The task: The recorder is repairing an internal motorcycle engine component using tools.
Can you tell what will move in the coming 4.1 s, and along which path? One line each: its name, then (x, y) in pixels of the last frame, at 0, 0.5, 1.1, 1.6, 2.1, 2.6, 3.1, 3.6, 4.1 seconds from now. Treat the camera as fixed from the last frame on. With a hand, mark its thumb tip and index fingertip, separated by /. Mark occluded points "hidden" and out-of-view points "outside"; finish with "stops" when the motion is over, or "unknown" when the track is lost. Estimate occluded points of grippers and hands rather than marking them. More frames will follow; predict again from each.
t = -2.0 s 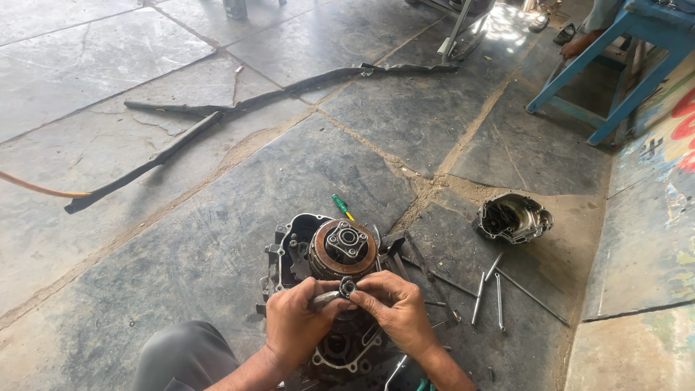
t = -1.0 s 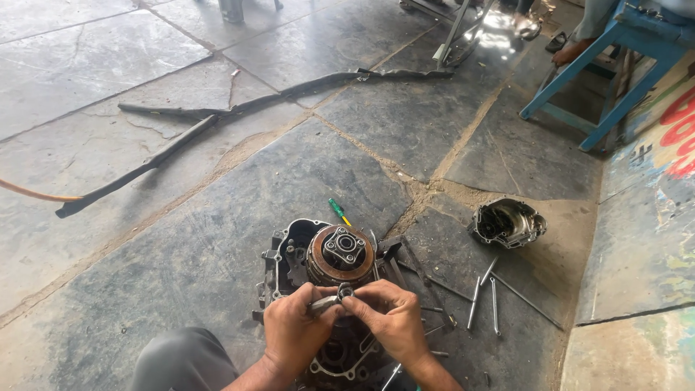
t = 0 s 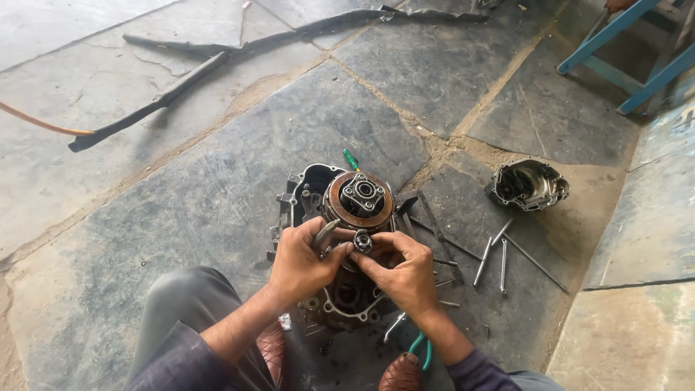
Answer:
slotted metal lock nut: (363, 241) (361, 240) (362, 238) (365, 235) (384, 222) (400, 251) (330, 276) (302, 233) (303, 234)
short steel chisel: (325, 234) (325, 242) (320, 234) (322, 230) (310, 227) (301, 252) (313, 303) (288, 259) (292, 260)
left hand: (349, 247)/(347, 235) (352, 243)/(337, 247) (351, 244)/(348, 236) (360, 245)/(351, 236) (342, 229)/(341, 230) (348, 270)/(342, 235) (343, 296)/(335, 257) (320, 247)/(302, 216) (323, 249)/(303, 216)
right hand: (355, 256)/(365, 239) (356, 255)/(363, 238) (351, 253)/(368, 240) (352, 247)/(368, 238) (374, 234)/(384, 217) (396, 260)/(402, 239) (358, 293)/(365, 267) (351, 259)/(377, 250) (351, 257)/(375, 251)

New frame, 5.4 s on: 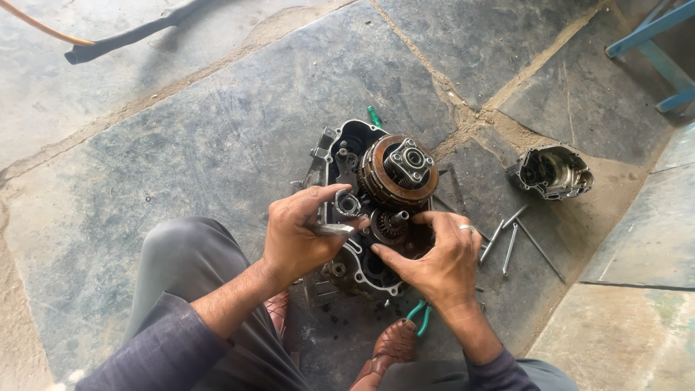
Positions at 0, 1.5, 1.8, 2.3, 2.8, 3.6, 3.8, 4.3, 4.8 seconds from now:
slotted metal lock nut: (346, 203) (333, 191) (333, 193) (334, 194) (336, 195) (316, 176) (310, 175) (314, 174) (316, 175)
short steel chisel: (332, 229) (320, 212) (320, 214) (321, 215) (322, 214) (297, 189) (287, 182) (290, 183) (293, 184)
left hand: (365, 223)/(351, 187) (351, 208)/(338, 175) (350, 209)/(338, 177) (352, 211)/(338, 175) (353, 212)/(339, 178) (336, 191)/(321, 164) stops
right hand: (379, 248)/(415, 225) (389, 230)/(407, 227) (386, 231)/(409, 229) (361, 223)/(367, 213) (367, 226)/(371, 216) (377, 227)/(395, 221) (391, 236)/(418, 236) (380, 236)/(411, 234) (380, 233)/(407, 234)

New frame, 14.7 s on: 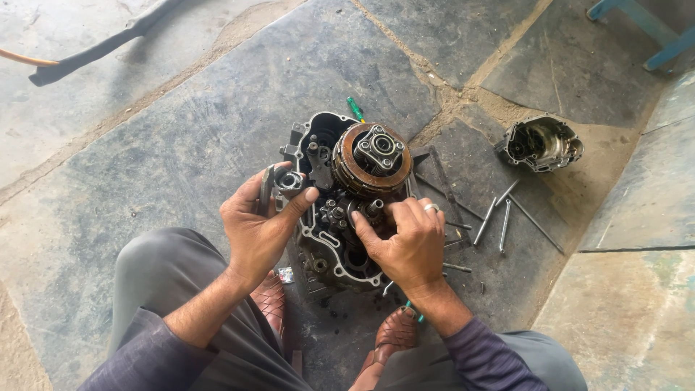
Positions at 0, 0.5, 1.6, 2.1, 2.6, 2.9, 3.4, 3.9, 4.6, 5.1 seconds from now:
slotted metal lock nut: (290, 181) (293, 188) (360, 286) (357, 293) (302, 249) (313, 244) (352, 227) (331, 224) (385, 206) (378, 203)
short steel chisel: (266, 189) (268, 194) hidden hidden (324, 275) (332, 281) (329, 260) (303, 234) (308, 240) (312, 247)
left hand: (309, 195)/(292, 167) (311, 198)/(296, 170) (335, 249)/(341, 227) (332, 252)/(340, 232) (353, 240)/(339, 208) (343, 264)/(341, 217) (356, 248)/(342, 200) (330, 220)/(322, 194) (334, 228)/(327, 203) (340, 234)/(332, 206)
right hand: (354, 218)/(384, 221) (355, 217)/(382, 219) (358, 244)/(385, 234) (358, 244)/(389, 235) (364, 225)/(398, 211) (365, 279)/(378, 234) (373, 250)/(392, 235) (352, 244)/(373, 231) (397, 217)/(408, 209) (387, 221)/(406, 208)

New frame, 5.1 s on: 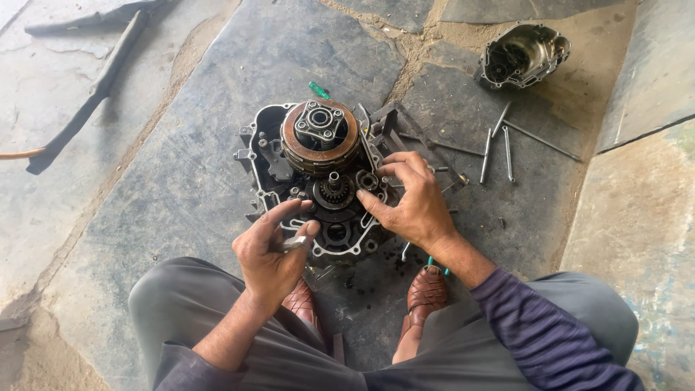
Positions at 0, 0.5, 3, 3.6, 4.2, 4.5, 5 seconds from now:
slotted metal lock nut: (368, 180) (347, 189) (347, 189) (347, 189) hidden hidden hidden
short steel chisel: (292, 242) (378, 324) hidden hidden hidden hidden hidden
T-handle socket wrench: (539, 139) (539, 139) (492, 124) (226, 31) (217, 41) (235, 56) (283, 49)
left hand: (316, 223)/(298, 199) (393, 327)/(394, 308) (318, 266)/(318, 255) (223, 123)/(221, 97) (225, 123)/(234, 107) (245, 130)/(248, 116) (275, 115)/(279, 104)
right hand: (364, 196)/(381, 176) (390, 320)/(378, 276) (493, 100)/(490, 102) (200, 12)/outside (169, 30)/(176, 9) (141, 38)/outside outside/(239, 4)

